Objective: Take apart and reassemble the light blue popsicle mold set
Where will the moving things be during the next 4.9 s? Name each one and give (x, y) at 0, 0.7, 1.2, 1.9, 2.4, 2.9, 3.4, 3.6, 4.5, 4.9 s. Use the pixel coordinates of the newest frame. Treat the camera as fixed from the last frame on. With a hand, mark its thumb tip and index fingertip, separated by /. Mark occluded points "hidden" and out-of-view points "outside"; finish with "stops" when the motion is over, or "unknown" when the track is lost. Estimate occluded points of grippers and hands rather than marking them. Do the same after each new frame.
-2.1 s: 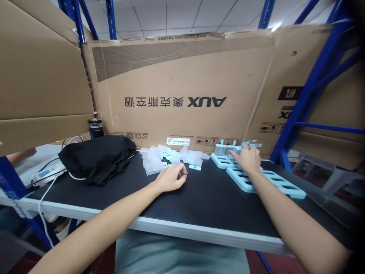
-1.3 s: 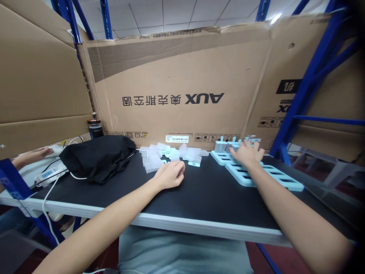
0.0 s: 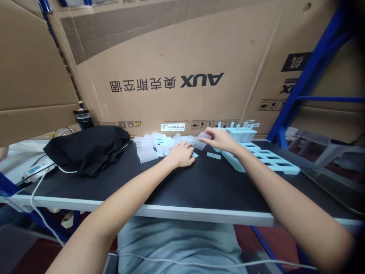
translucent popsicle cup: (201, 142) (196, 151) (199, 151) (186, 155) (188, 146) (163, 160) (172, 159) stops
light blue slotted mold lid: (194, 155) (188, 160) (189, 161) (188, 164) (178, 141) (167, 150) (175, 151) stops
light blue popsicle stick: hidden hidden hidden hidden hidden (181, 146) (187, 147) (186, 146) (173, 135) (175, 133)
left hand: (196, 158)/(194, 152) (194, 164)/(189, 157) (187, 157)/(187, 157) (186, 167)/(184, 153) (186, 156)/(181, 143) (171, 153)/(167, 150) (175, 166)/(176, 150) (174, 165)/(176, 147) (175, 164)/(174, 144) (174, 165)/(173, 144)
right hand: (200, 139)/(206, 139) (197, 147)/(195, 143) (199, 146)/(198, 143) (189, 154)/(188, 150) (191, 145)/(191, 145) (188, 149)/(182, 149) (191, 146)/(188, 147) (189, 145)/(190, 146) (174, 144)/(173, 140) (183, 140)/(180, 141)

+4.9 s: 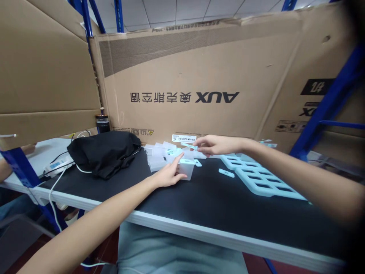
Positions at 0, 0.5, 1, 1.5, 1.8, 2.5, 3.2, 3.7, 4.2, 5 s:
translucent popsicle cup: (186, 171) (186, 170) (185, 168) (239, 148) hidden hidden hidden hidden hidden hidden
light blue slotted mold lid: (187, 161) (187, 161) (184, 161) (240, 142) hidden hidden hidden hidden hidden hidden
light blue popsicle stick: (189, 145) (184, 153) (217, 144) (243, 137) hidden hidden hidden hidden hidden hidden
left hand: (186, 177)/(185, 155) (187, 177)/(187, 163) (186, 177)/(182, 174) (188, 174)/(186, 173) (186, 171)/(186, 176) (186, 170)/(186, 177) (183, 174)/(185, 168) (184, 174)/(183, 171) stops
right hand: (197, 154)/(194, 154) (185, 159)/(181, 153) (180, 167)/(185, 165) (236, 144)/(244, 140) (233, 148)/(241, 152) (230, 152)/(237, 149) (198, 167)/(197, 165) (185, 152)/(187, 147) (182, 153)/(182, 145) (185, 156)/(182, 152)

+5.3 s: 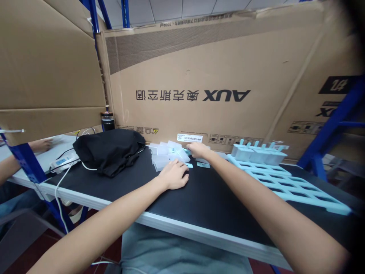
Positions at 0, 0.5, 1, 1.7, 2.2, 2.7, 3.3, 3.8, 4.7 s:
translucent popsicle cup: hidden hidden (202, 153) (202, 152) (201, 153) (201, 167) (194, 169) (194, 170) (186, 159)
light blue slotted mold lid: (189, 165) (196, 174) (196, 174) (196, 178) (195, 180) (197, 179) (197, 179) (196, 181) (180, 151)
left hand: (190, 175)/(189, 171) (194, 177)/(193, 176) (194, 177)/(194, 176) (196, 184)/(200, 174) (195, 185)/(193, 172) (193, 184)/(189, 170) (196, 185)/(190, 170) (195, 184)/(190, 172) (187, 156)/(177, 146)
right hand: (193, 153)/(189, 151) (201, 147)/(195, 142) (204, 150)/(198, 150) (207, 161)/(206, 153) (200, 160)/(211, 163) (203, 167)/(204, 160) (197, 178)/(201, 170) (199, 179)/(203, 175) (203, 168)/(201, 164)

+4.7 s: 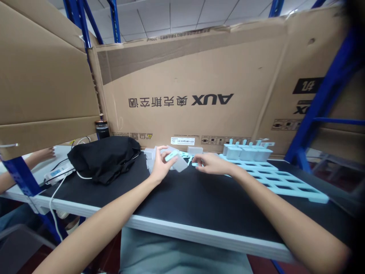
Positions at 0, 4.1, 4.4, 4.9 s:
translucent popsicle cup: (178, 162) (183, 174) stops
light blue slotted mold lid: (172, 155) (184, 164) stops
left hand: (179, 159)/(169, 150) (187, 182)/(184, 161) stops

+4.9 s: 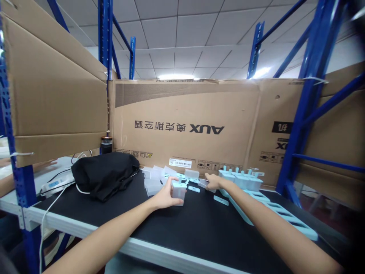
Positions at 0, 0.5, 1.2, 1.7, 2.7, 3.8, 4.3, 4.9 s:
translucent popsicle cup: (179, 194) (178, 196) (231, 175) (240, 180) (258, 190) stops
light blue slotted mold lid: (179, 184) (179, 187) (231, 168) (240, 173) (259, 185) stops
light blue popsicle stick: hidden (184, 180) (235, 163) (244, 169) (260, 180) stops
translucent popsicle cup: (205, 184) (205, 188) (205, 188) (205, 188) (203, 184) (188, 193) (186, 195) (175, 184)
light blue slotted mold lid: (194, 189) (194, 189) (194, 189) (194, 189) (197, 195) (189, 205) (182, 192) (174, 174)
left hand: (183, 204)/(179, 183) (184, 202)/(183, 188) (185, 200)/(184, 190) (185, 204)/(185, 202) (197, 202)/(195, 200) (187, 209)/(183, 191) (187, 210)/(182, 194) (181, 178)/(174, 170)
right hand: (207, 189)/(206, 181) (187, 173)/(185, 174) (227, 172)/(231, 168) unknown

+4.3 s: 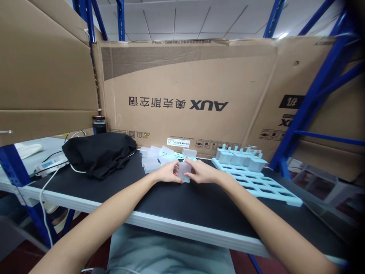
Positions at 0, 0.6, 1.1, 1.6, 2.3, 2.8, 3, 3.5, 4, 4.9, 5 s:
translucent popsicle cup: (184, 171) (173, 161) (185, 171) (185, 170) (185, 162) (249, 162) hidden hidden hidden hidden hidden
light blue slotted mold lid: (180, 169) (172, 153) (185, 162) (186, 161) (185, 154) hidden hidden hidden hidden hidden hidden
light blue popsicle stick: hidden (189, 159) (188, 158) (192, 146) (188, 150) hidden hidden hidden hidden hidden hidden
translucent popsicle cup: (189, 154) (189, 154) (189, 154) (189, 154) (189, 154) (189, 154) (189, 154) (189, 154) (189, 154) (187, 164) (187, 164)
light blue slotted mold lid: hidden hidden hidden hidden hidden hidden hidden hidden (179, 163) (193, 174) (193, 174)
left hand: (184, 185)/(180, 171) (179, 156)/(172, 149) (187, 173)/(187, 163) (186, 173)/(186, 159) (181, 171)/(183, 159) (182, 175)/(188, 170) (183, 176)/(188, 171) (180, 173)/(184, 172) (177, 171)/(180, 170) (184, 174)/(185, 172) (186, 177)/(187, 174)
right hand: (186, 175)/(187, 170) (194, 166)/(186, 159) (190, 165)/(189, 163) (192, 148)/(192, 149) (183, 159)/(186, 155) (240, 158)/(248, 155) (238, 160)/(246, 158) (240, 157)/(243, 162) (197, 155)/(197, 148) (192, 170)/(191, 167) (193, 171)/(191, 168)

